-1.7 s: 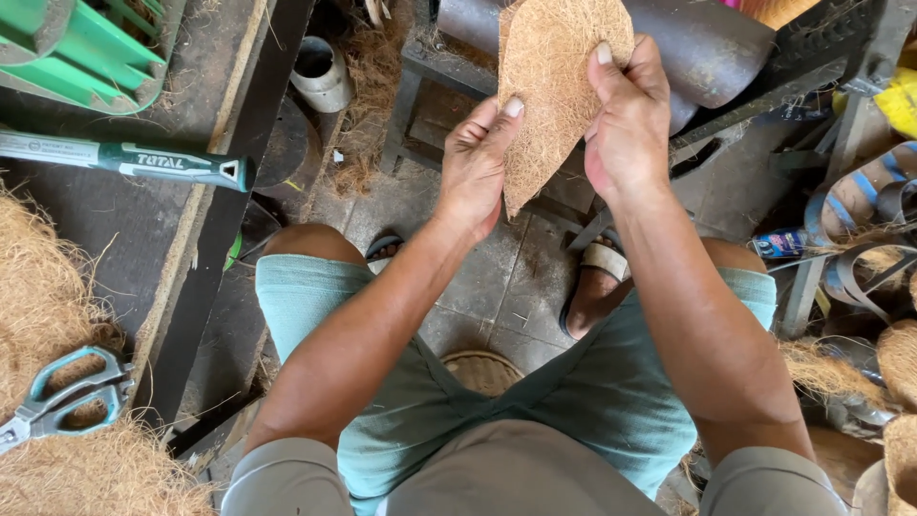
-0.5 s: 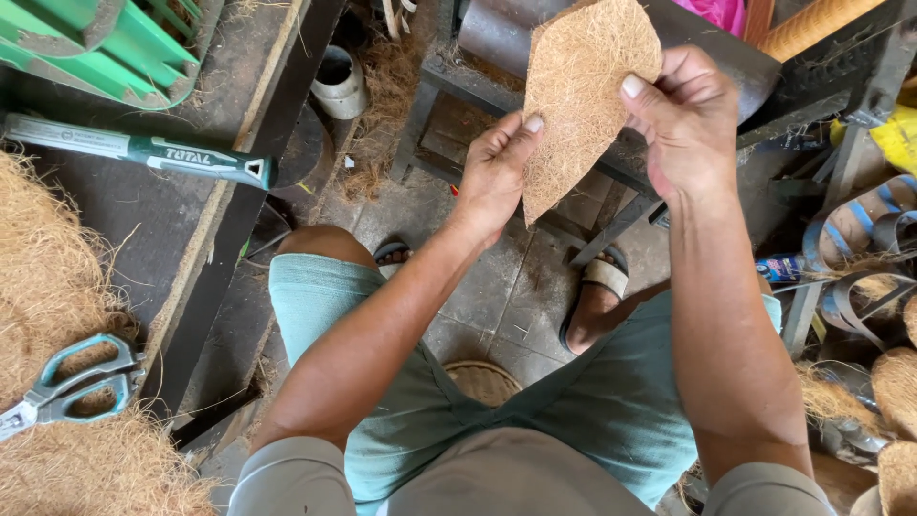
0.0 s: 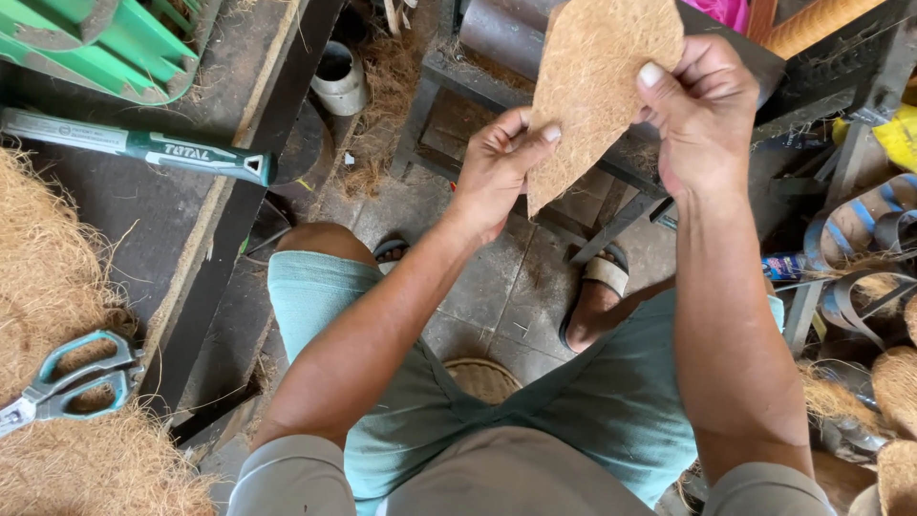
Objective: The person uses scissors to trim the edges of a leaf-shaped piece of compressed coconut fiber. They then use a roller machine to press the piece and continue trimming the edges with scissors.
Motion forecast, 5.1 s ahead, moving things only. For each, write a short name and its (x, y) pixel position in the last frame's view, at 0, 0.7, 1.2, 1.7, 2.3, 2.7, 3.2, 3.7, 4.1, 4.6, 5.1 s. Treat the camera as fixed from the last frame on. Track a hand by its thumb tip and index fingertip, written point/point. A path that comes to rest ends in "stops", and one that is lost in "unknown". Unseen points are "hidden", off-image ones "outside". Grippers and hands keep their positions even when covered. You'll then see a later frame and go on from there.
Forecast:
leaf-shaped coconut fiber piece: (599, 83) (629, 75) (601, 88) (565, 113) (570, 131) (598, 125) (553, 139) (550, 138) (550, 137) stops
leaf-shaped coconut fiber piece: hidden hidden hidden (514, 68) (539, 76) (518, 136) (507, 153) hidden hidden hidden hidden
left hand: (559, 138)/(560, 128) (554, 145)/(585, 130) (522, 111)/(566, 104) (489, 96)/(572, 107) (513, 106)/(543, 114) (493, 98)/(510, 96) (506, 103)/(532, 108) (505, 104)/(539, 112) (510, 105)/(538, 112) (500, 102)/(529, 97) (537, 129)/(541, 128)
right hand: (637, 68)/(653, 63) (678, 52)/(681, 61) (661, 60)/(670, 75) (612, 88)/(624, 82) (580, 163)/(573, 132) (631, 106)/(634, 103) (577, 123)/(580, 108) (574, 125)/(575, 102) (572, 126)/(577, 98) (569, 126)/(579, 84) (568, 124)/(580, 93)

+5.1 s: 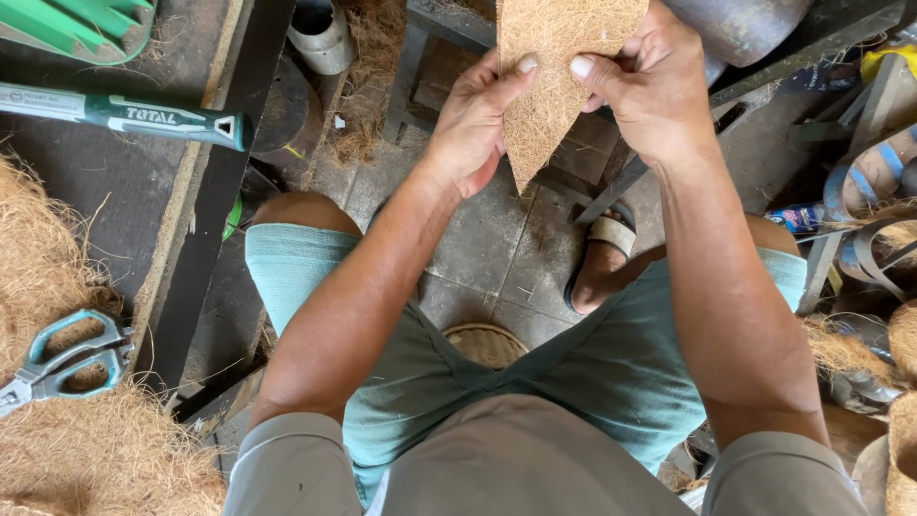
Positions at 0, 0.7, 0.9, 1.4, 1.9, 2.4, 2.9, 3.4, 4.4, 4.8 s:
leaf-shaped coconut fiber piece: (553, 72) (559, 30) (567, 31) (585, 43) (593, 55) (601, 61) (617, 67) (625, 77) (679, 45) outside
left hand: (534, 70)/(539, 69) (532, 70)/(509, 22) (538, 76)/(532, 34) (545, 86)/(525, 103) (547, 95)/(535, 107) (568, 94)/(534, 89) (579, 106)/(576, 43) (579, 121)/(578, 62) (568, 149)/(575, 38) (513, 33)/(513, 3)
right hand: (569, 61)/(582, 22) (591, 38)/outside (618, 14)/outside (651, 1)/outside (663, 12)/(683, 9) (665, 12)/outside (674, 19)/(686, 6) (674, 10)/outside outside (638, 45)/(652, 14)

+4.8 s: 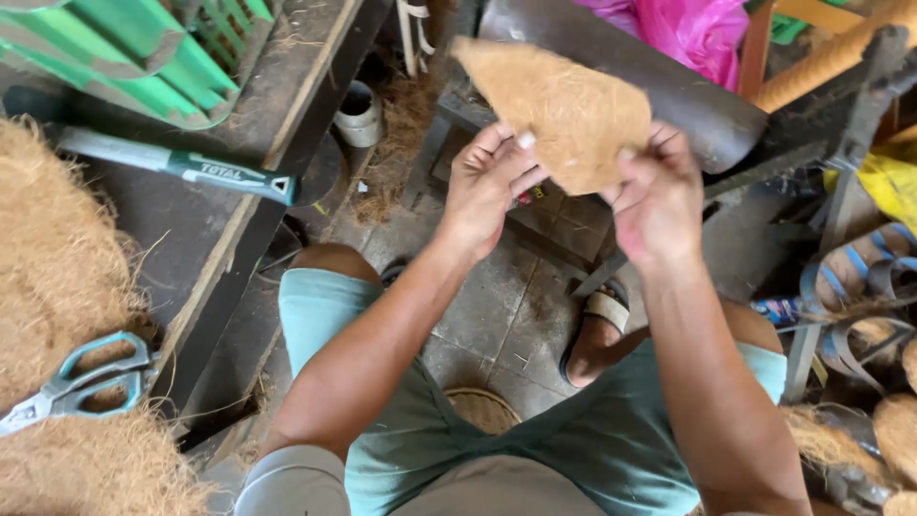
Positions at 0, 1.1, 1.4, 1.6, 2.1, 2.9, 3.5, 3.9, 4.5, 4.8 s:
leaf-shaped coconut fiber piece: (566, 115) (320, 111) (110, 142) outside outside (189, 198) (386, 177) (391, 179) (413, 184) (424, 186)
teal-handled scissors: (57, 394) (57, 394) (57, 394) (57, 394) (49, 403) (429, 260) (502, 276) (505, 276) (528, 277) (533, 279)
left hand: (528, 138)/(529, 116) (291, 123)/(295, 118) (85, 169)/(23, 131) outside outside (187, 231)/(161, 216) (381, 201)/(363, 194) (392, 201)/(373, 192) (412, 212)/(392, 192) (419, 216)/(400, 191)
right hand: (626, 154)/(636, 133) (454, 170)/(449, 161) (249, 238)/(232, 233) (203, 260)/(179, 253) (205, 304)/(184, 283) (430, 298)/(428, 242) (498, 317)/(485, 265) (500, 315)/(491, 272) (525, 315)/(510, 262) (527, 316)/(516, 266)

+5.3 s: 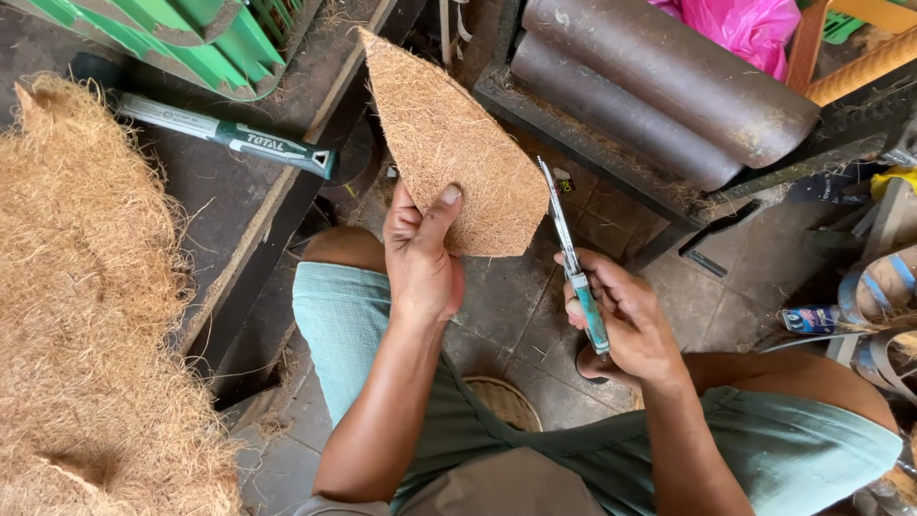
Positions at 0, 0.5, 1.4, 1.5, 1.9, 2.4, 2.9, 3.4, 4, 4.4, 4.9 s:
leaf-shaped coconut fiber piece: (458, 158) (463, 162) (517, 198) (519, 192) (519, 194) (524, 202) (529, 205) (544, 226) (545, 227) (548, 234) (551, 240)
teal-handled scissors: (572, 264) (575, 272) (587, 276) (585, 277) (581, 280) (584, 283) (587, 281) (601, 277) (599, 276) (606, 271) (610, 272)
left hand: (450, 189)/(437, 165) (456, 192)/(445, 167) (503, 231)/(494, 182) (505, 231)/(496, 180) (507, 231)/(501, 181) (504, 233)/(502, 182) (509, 239)/(506, 188) (524, 253)/(526, 201) (529, 254)/(530, 204) (529, 263)/(531, 217) (533, 269)/(539, 221)
right hand: (568, 306)/(562, 260) (572, 314)/(568, 266) (584, 316)/(571, 264) (580, 319)/(566, 270) (572, 315)/(562, 269) (571, 316)/(563, 275) (573, 315)/(570, 271) (582, 311)/(580, 258) (577, 314)/(579, 269) (586, 312)/(589, 264) (587, 309)/(587, 264)

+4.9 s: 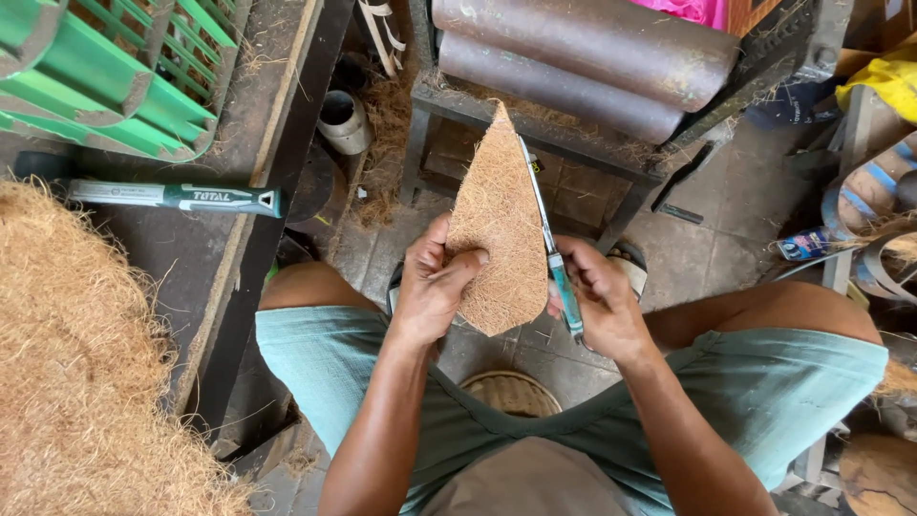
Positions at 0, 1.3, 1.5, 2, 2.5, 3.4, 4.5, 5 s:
leaf-shaped coconut fiber piece: (497, 229) (510, 227) (543, 268) (432, 165) (441, 162) (429, 164) (472, 176) (477, 181)
teal-handled scissors: (552, 249) (594, 207) (590, 209) (686, 151) (525, 277) (527, 278) (566, 252) (542, 270)
left hand: (487, 261)/(481, 214) (480, 239)/(435, 182) (487, 249)/(462, 163) (454, 203)/(437, 170) (461, 194)/(446, 185) (461, 194)/(445, 195) (490, 217)/(471, 207) (502, 210)/(481, 196)
right hand: (545, 289)/(537, 245) (557, 257)/(573, 213) (598, 268)/(582, 218) (638, 208)/(643, 172) (518, 312)/(513, 277) (517, 316)/(514, 279) (552, 287)/(548, 249) (529, 302)/(527, 260)

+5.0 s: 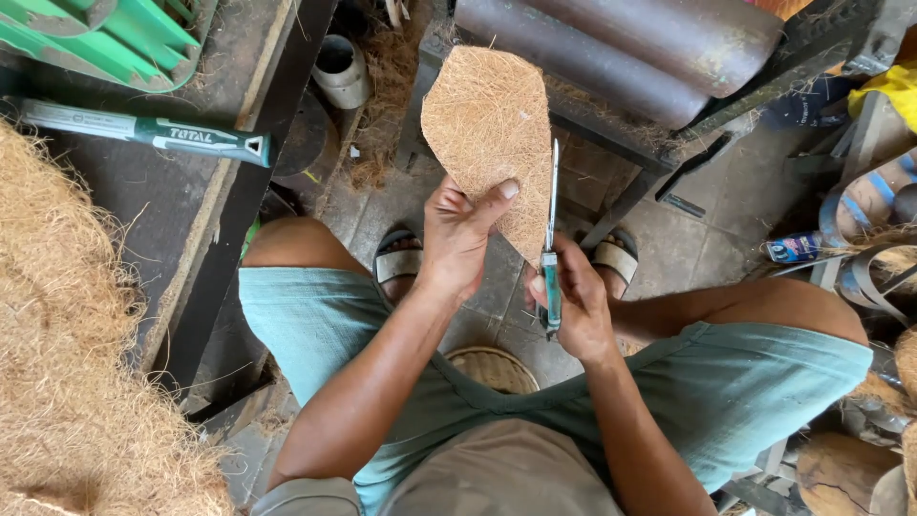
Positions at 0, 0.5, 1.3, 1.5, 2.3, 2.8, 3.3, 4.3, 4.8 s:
leaf-shaped coconut fiber piece: (494, 143) (501, 147) (524, 161) (523, 163) (536, 175) (540, 178) (541, 179) (518, 171) (353, 199)
teal-handled scissors: (549, 248) (553, 246) (567, 239) (567, 238) (582, 237) (582, 239) (608, 235) (612, 230) (560, 226)
left hand: (518, 179)/(496, 161) (523, 188)/(504, 168) (538, 214)/(525, 191) (537, 217)/(524, 193) (545, 227)/(535, 202) (548, 231)/(537, 205) (540, 237)/(532, 207) (518, 223)/(502, 177) (350, 245)/(335, 242)
right hand: (532, 280)/(533, 236) (533, 284)/(540, 244) (547, 271)/(549, 232) (549, 274)/(552, 236) (561, 268)/(556, 228) (562, 273)/(564, 235) (593, 273)/(581, 227) (595, 267)/(609, 227) (546, 269)/(561, 224)

